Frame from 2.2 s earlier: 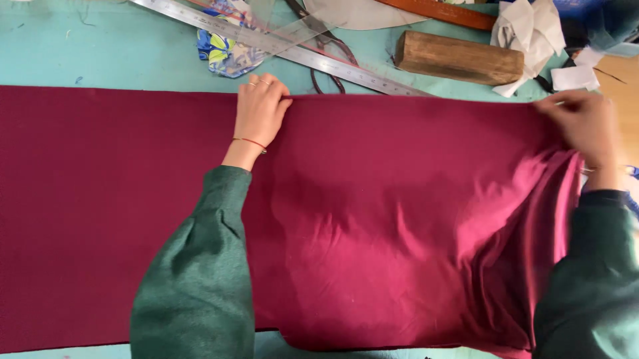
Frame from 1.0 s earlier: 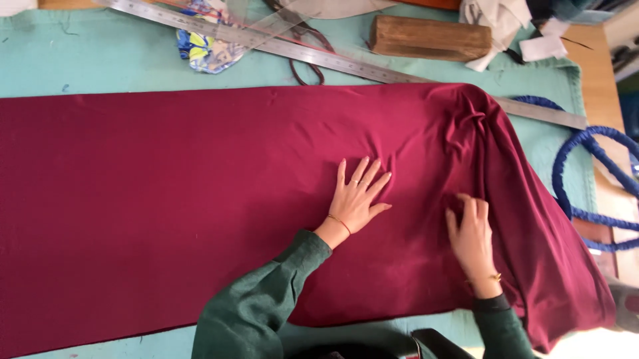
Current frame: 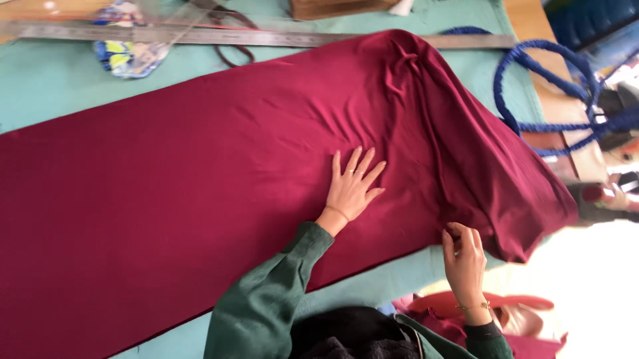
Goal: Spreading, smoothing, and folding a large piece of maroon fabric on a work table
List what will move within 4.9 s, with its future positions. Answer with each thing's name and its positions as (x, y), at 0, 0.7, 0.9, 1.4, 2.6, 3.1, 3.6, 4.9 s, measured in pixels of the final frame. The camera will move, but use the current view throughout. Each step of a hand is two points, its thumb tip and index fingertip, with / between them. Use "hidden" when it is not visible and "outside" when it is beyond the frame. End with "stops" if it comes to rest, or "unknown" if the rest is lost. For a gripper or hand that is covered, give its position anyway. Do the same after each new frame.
large maroon fabric: (285, 184) (281, 180) (286, 177) (289, 171) (285, 170) (285, 170) (272, 180) (273, 177)
steam iron with red handle: (604, 202) (604, 202) (604, 202) (604, 202) (604, 202) (588, 200) (587, 187) (574, 186)
left hand: (383, 189)/(385, 161) (404, 247)/(401, 239) (407, 238)/(403, 237) (404, 238)/(402, 236) (401, 240)/(396, 239) (404, 243)/(399, 242) (405, 245)/(398, 243) (401, 245)/(402, 237)
right hand: (445, 233)/(449, 226) (454, 235)/(453, 229) (475, 231)/(481, 220) (517, 211)/(531, 204) (588, 236)/(582, 219) outside outside/(632, 172) (534, 168)/(536, 165)

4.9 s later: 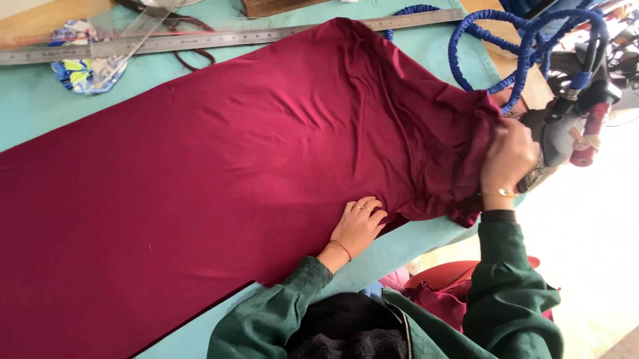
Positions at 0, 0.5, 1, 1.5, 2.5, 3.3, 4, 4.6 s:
large maroon fabric: (250, 175) (238, 182) (216, 182) (214, 181) (211, 186) (201, 202) (210, 191) (203, 189)
left hand: (384, 223)/(384, 215) (388, 210)/(385, 210) (383, 231)/(378, 234) (293, 279)/(292, 267) (282, 286)/(289, 291) (278, 275)/(266, 279) (334, 242)/(325, 208) (343, 239)/(341, 207)
right hand: (496, 129)/(498, 125) (404, 237)/(400, 232) (360, 235)/(365, 226) (371, 234)/(375, 220) (407, 226)/(416, 227) (364, 186)/(364, 180) (345, 31)/(359, 3) outside

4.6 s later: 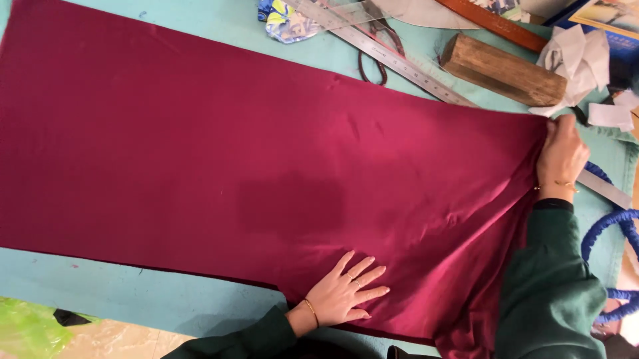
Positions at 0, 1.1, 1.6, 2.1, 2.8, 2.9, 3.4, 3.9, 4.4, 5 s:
large maroon fabric: (285, 175) (300, 176) (302, 179) (308, 182) (285, 177) (288, 175) (274, 179) (261, 182) (255, 181) (242, 186)
left hand: (368, 317)/(389, 290) (371, 306)/(381, 272) (392, 286)/(406, 265) (400, 290)/(417, 268) (397, 323)/(415, 299) (395, 323)/(412, 299) (332, 249)/(320, 215) (265, 264)/(257, 234) (239, 304)/(242, 274) (214, 284)/(205, 252)
right hand: (552, 121)/(561, 128) (444, 289)/(455, 295) (438, 300)/(454, 310) (446, 310)/(458, 313) (437, 156)/(451, 134) (444, 149)/(460, 128) (448, 142)/(473, 129) (312, 300)/(318, 270) (312, 307)/(306, 292) (279, 314)/(286, 312)

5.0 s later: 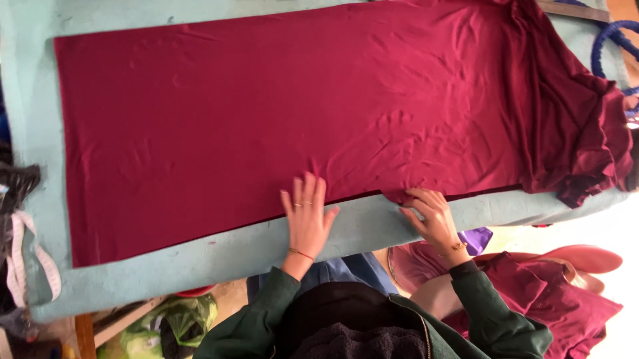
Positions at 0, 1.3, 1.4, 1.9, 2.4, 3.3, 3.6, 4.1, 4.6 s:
large maroon fabric: (329, 115) (302, 120) (300, 122) (307, 110) (330, 104) (345, 108) (332, 106) (330, 107) (336, 108)
left hand: (339, 207)/(324, 180) (128, 234)/(89, 240) (139, 217)/(101, 214) (218, 181)/(188, 162) (293, 189)/(279, 162) (257, 199)/(230, 184) (227, 216)/(194, 212) (224, 222)/(189, 224) (221, 223)/(188, 224)
right hand: (402, 206)/(406, 204) (484, 180)/(508, 170) (474, 180)/(498, 167) (339, 174)/(344, 144) (339, 224)/(336, 189) (438, 147)/(445, 117) (434, 95)/(441, 69) (452, 29)/(464, 11) (459, 28)/(471, 9)

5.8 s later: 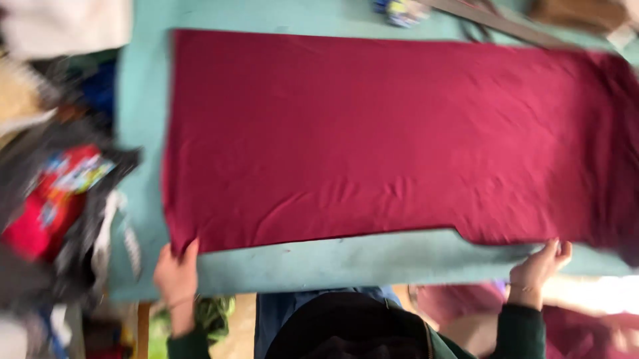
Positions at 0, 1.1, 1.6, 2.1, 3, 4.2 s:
large maroon fabric: (399, 140) (417, 136) (404, 58) (390, 103) (397, 156) (388, 153)
left hand: (192, 242)/(174, 247) (159, 211)/(162, 199) outside (91, 144)/(86, 139) (166, 251)/(175, 274) (209, 226)/(182, 214)
right hand: (554, 237)/(560, 238) (611, 223)/(634, 213) unknown

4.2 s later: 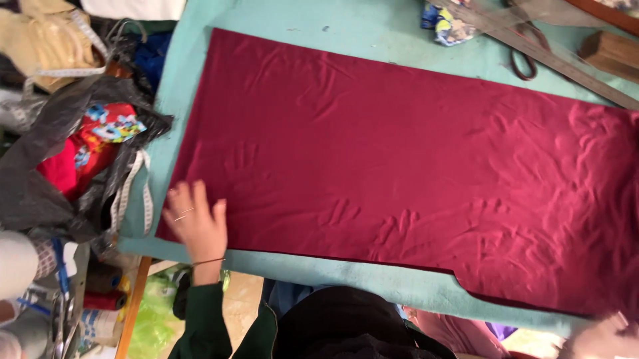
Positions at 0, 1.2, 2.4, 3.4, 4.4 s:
large maroon fabric: (404, 170) (421, 182) (379, 163) (393, 169) (431, 181)
left hand: (218, 202)/(196, 184) (350, 197)/(337, 168) (206, 210)/(185, 188) (257, 212)/(236, 184) (293, 221)/(273, 197)

